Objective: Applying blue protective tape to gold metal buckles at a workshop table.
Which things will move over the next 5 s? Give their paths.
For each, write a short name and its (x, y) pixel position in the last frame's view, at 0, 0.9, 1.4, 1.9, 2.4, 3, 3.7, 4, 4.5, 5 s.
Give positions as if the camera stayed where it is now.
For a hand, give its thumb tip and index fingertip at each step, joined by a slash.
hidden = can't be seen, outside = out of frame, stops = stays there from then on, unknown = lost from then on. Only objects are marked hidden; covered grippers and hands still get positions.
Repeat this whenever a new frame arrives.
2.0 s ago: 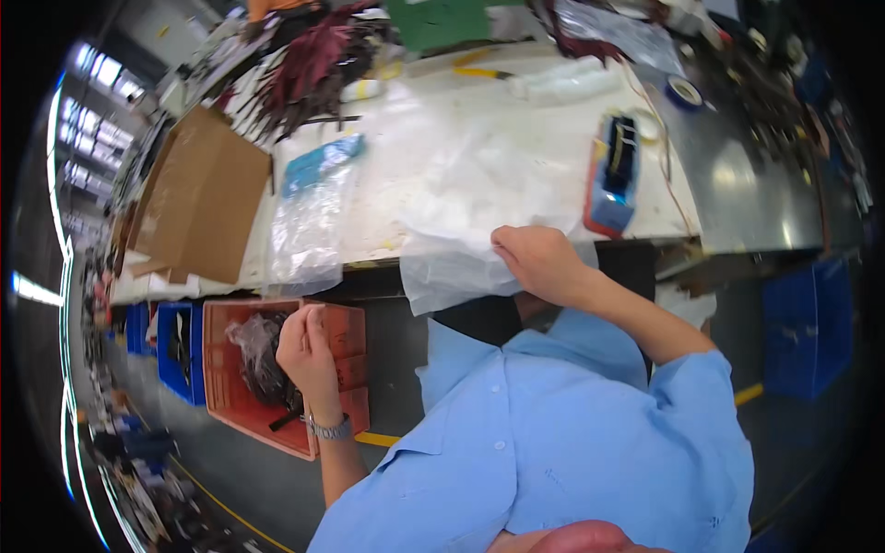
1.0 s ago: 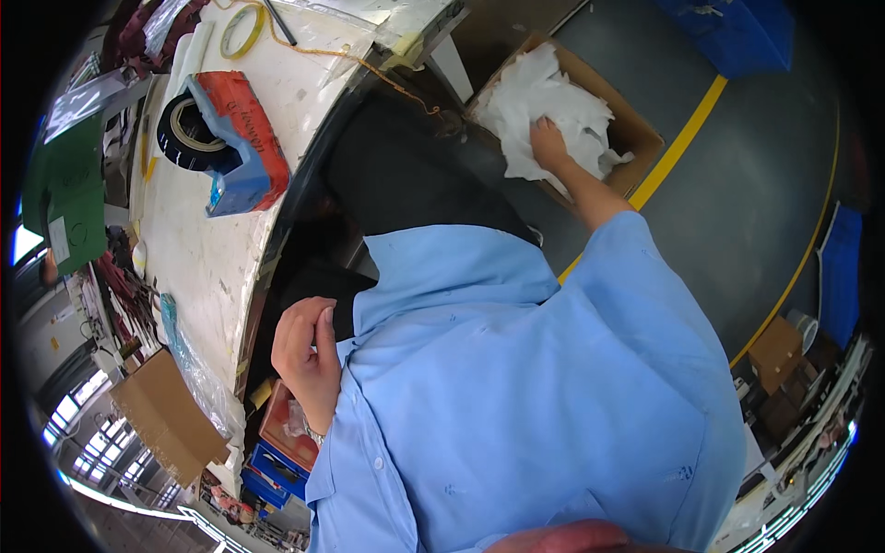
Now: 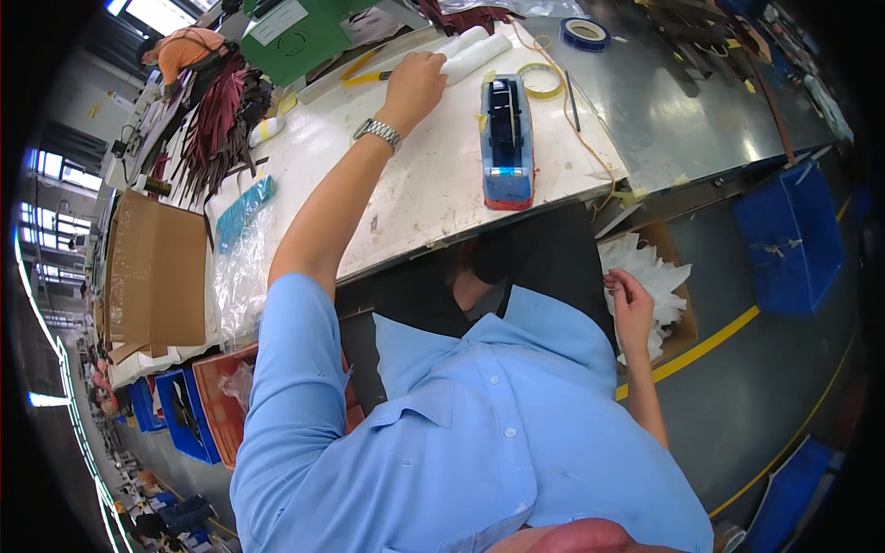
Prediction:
white foam wrap of gold buckles: (449, 50) (340, 214) (349, 217) (321, 238) (337, 236) (342, 232) (341, 230) (344, 226) (338, 233) (338, 235)
left hand: (445, 74)/(440, 65) (325, 202)/(349, 205) (308, 220)/(327, 217) (300, 243)/(292, 233) (335, 252)/(328, 234) (343, 250)/(338, 226) (343, 241)/(339, 217) (346, 247)/(342, 222) (348, 257)/(345, 234) (348, 253)/(345, 233)
right hand: (618, 286)/(613, 272) (386, 193)/(377, 181) (399, 177)/(408, 183) (360, 205)/(345, 194) (352, 215)/(340, 215) (347, 213)/(344, 206) (349, 209)/(349, 202) (344, 193)/(348, 186) (346, 210)/(332, 208) (349, 214)/(337, 215)

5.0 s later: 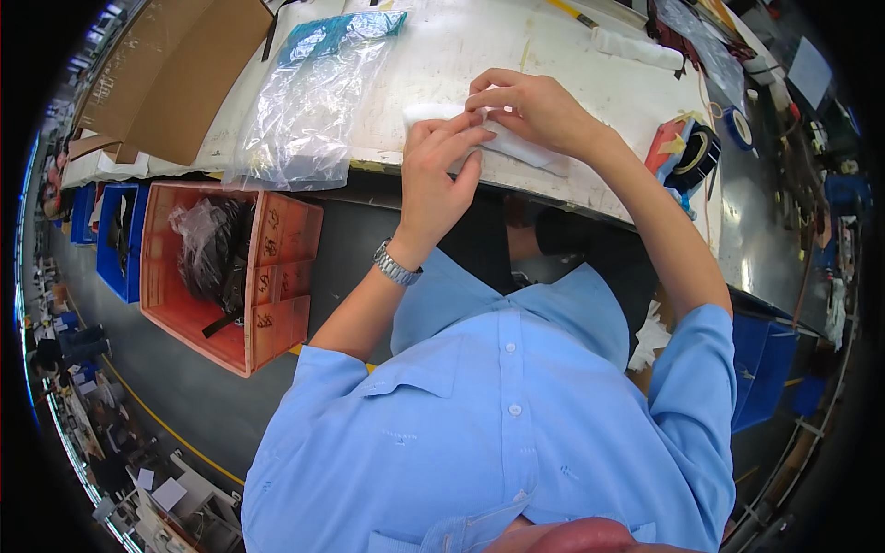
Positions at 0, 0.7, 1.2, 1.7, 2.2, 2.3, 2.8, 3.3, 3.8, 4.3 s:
white foam wrap of gold buckles: (488, 133) (489, 131) (490, 122) (468, 123) (463, 119) (461, 117) (477, 121) (481, 117) (509, 103) (511, 105)
left hand: (475, 155)/(490, 134) (468, 147)/(493, 116) (466, 150)/(490, 118) (453, 104)/(459, 102) (468, 101)/(455, 109) (467, 100)/(453, 111) (483, 148)/(474, 158) (456, 120)/(456, 90) (472, 112)/(478, 88) (461, 134)/(469, 103)
right hand: (491, 116)/(477, 107) (493, 105)/(489, 101) (490, 89)/(489, 87) (467, 100)/(463, 97) (467, 101)/(474, 93) (463, 101)/(472, 91) (487, 95)/(492, 88) (505, 145)/(512, 103) (535, 119)/(533, 99) (534, 95)/(540, 88)

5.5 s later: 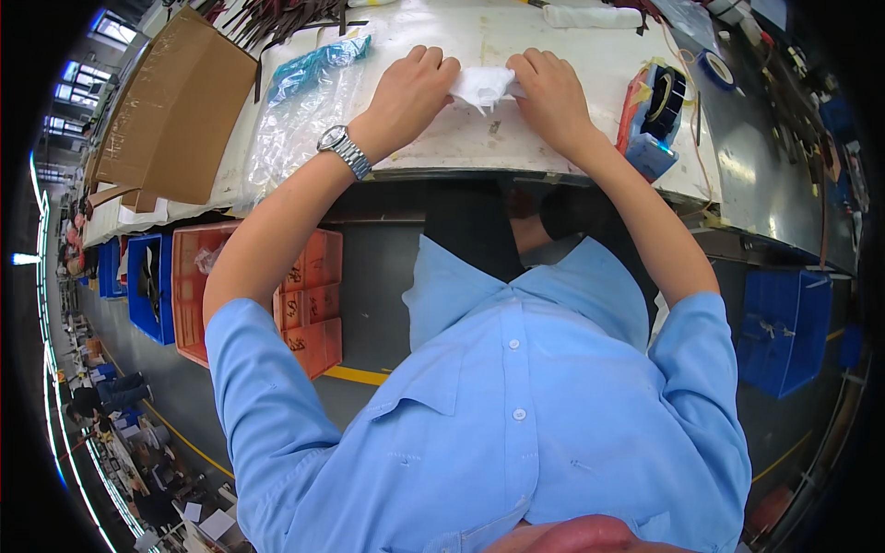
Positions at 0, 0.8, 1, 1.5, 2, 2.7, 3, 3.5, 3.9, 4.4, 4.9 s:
white foam wrap of gold buckles: (483, 86) (477, 67) (479, 74) (489, 91) (456, 75) (448, 63) (465, 53) (476, 61) (480, 79) (472, 82) (474, 87)
left hand: (448, 99)/(447, 77) (428, 39)/(416, 33) (441, 86)/(434, 71) (419, 133)/(430, 112) (400, 97)/(389, 94) (412, 72)/(405, 70) (419, 61)/(405, 63) (435, 98)/(433, 84) (421, 135)/(427, 115) (364, 109)/(377, 87) (429, 123)/(434, 104)
right hand: (521, 86)/(513, 70) (528, 22)/(537, 12) (527, 88)/(525, 73) (540, 140)/(539, 124) (513, 101)/(517, 92) (498, 71)/(505, 57) (518, 53)/(528, 48) (523, 90)/(518, 75) (541, 133)/(539, 112) (585, 99)/(573, 78) (525, 112)/(516, 97)

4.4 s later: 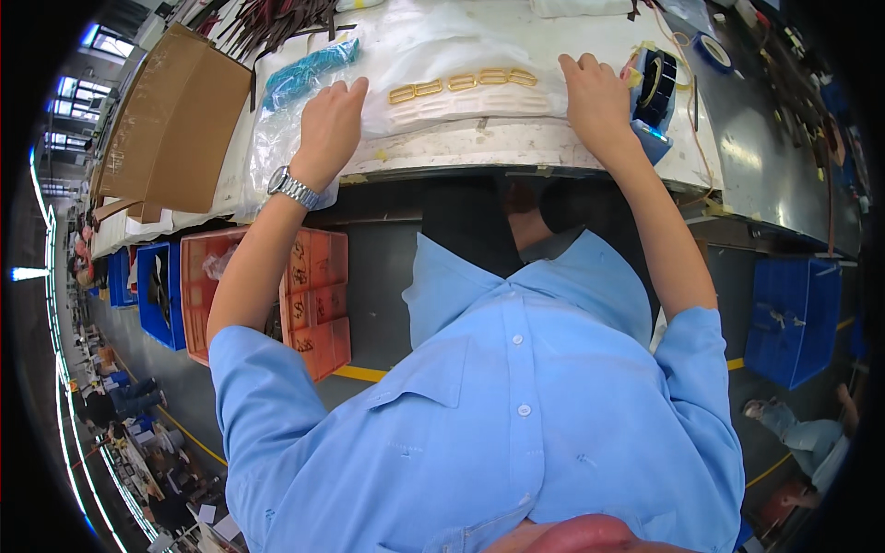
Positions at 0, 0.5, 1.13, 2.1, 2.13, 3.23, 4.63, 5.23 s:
white foam wrap of gold buckles: (463, 77) (465, 82) (462, 101) (466, 54) (464, 54) (464, 88) stops
left hand: (358, 110)/(369, 87) (422, 120)/(425, 101) (405, 144)/(408, 117) (383, 38)/(377, 41) (382, 38)/(375, 41) (404, 124)/(405, 110) (447, 158)/(456, 147) (504, 168)/(515, 154)
right hand: (579, 89)/(566, 69) (517, 105)/(508, 90) (527, 115)/(521, 91) (544, 30)/(542, 24) (542, 28)/(541, 22) (539, 124)/(538, 106) (552, 225)/(548, 212) (572, 204)/(558, 162)

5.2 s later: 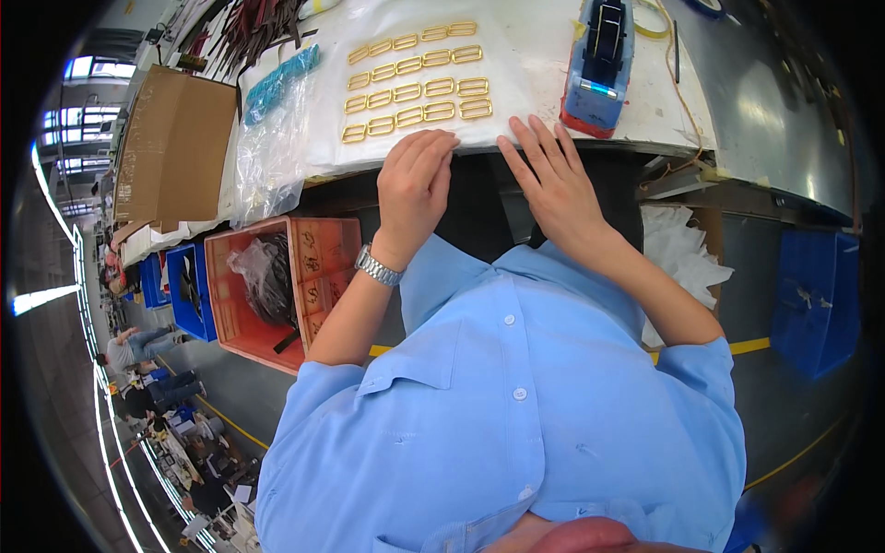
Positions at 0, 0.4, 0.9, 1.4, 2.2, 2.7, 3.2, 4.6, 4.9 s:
gold metal buckle: (476, 111) (482, 97) (486, 90) (501, 81) (533, 64) (537, 69) (558, 150) (555, 187) (539, 177)
strip of blue protective tape: hidden hidden hidden hidden (594, 96) (602, 92) (580, 135) (605, 73) (603, 126)
left hand: (447, 154)/(454, 140) (484, 133)/(479, 121) (484, 102)/(478, 106) (489, 112)/(497, 114) (515, 60)/(528, 65) (523, 64)/(532, 67) (549, 146)/(551, 146) (548, 181)/(554, 187) (526, 173)/(535, 177)
right hand: (533, 181)/(507, 139) (537, 184)/(510, 137) (533, 174)/(506, 132) (540, 198)/(509, 143) (605, 94)/(604, 103) (602, 102)/(602, 110) (563, 183)/(554, 180) (604, 77)/(602, 74) (603, 125)/(588, 121)

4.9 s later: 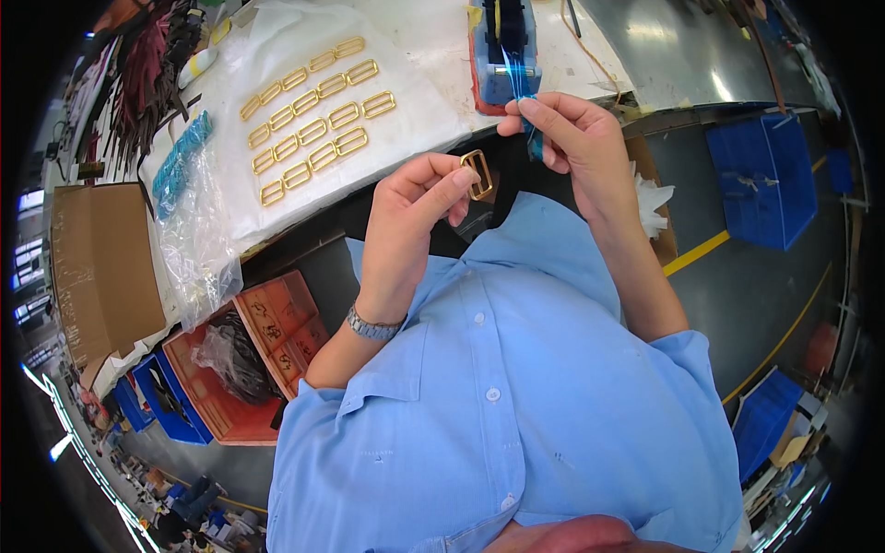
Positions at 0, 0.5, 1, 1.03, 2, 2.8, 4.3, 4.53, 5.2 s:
gold metal buckle: (476, 174) (472, 168) (497, 157) (497, 158) (505, 164) (503, 154) (500, 156) (500, 158) (509, 159)
strip of blue protective tape: (526, 104) (512, 129) (510, 139) (510, 141) (510, 136) (509, 129) (501, 129) (501, 130) (508, 124)
left hand: (463, 175)/(472, 175) (459, 167)/(469, 170) (490, 155)/(495, 154) (491, 156)/(496, 155) (504, 154)/(502, 159) (500, 149)/(493, 154) (494, 141)/(494, 143) (495, 140)/(495, 143) (505, 136)/(502, 149)
right hand: (526, 102)/(508, 102) (515, 154)/(491, 143) (513, 178)/(482, 170) (513, 179)/(482, 171) (511, 186)/(483, 174) (512, 167)/(485, 164) (509, 186)/(494, 178) (505, 191)/(499, 185) (513, 178)/(529, 173)

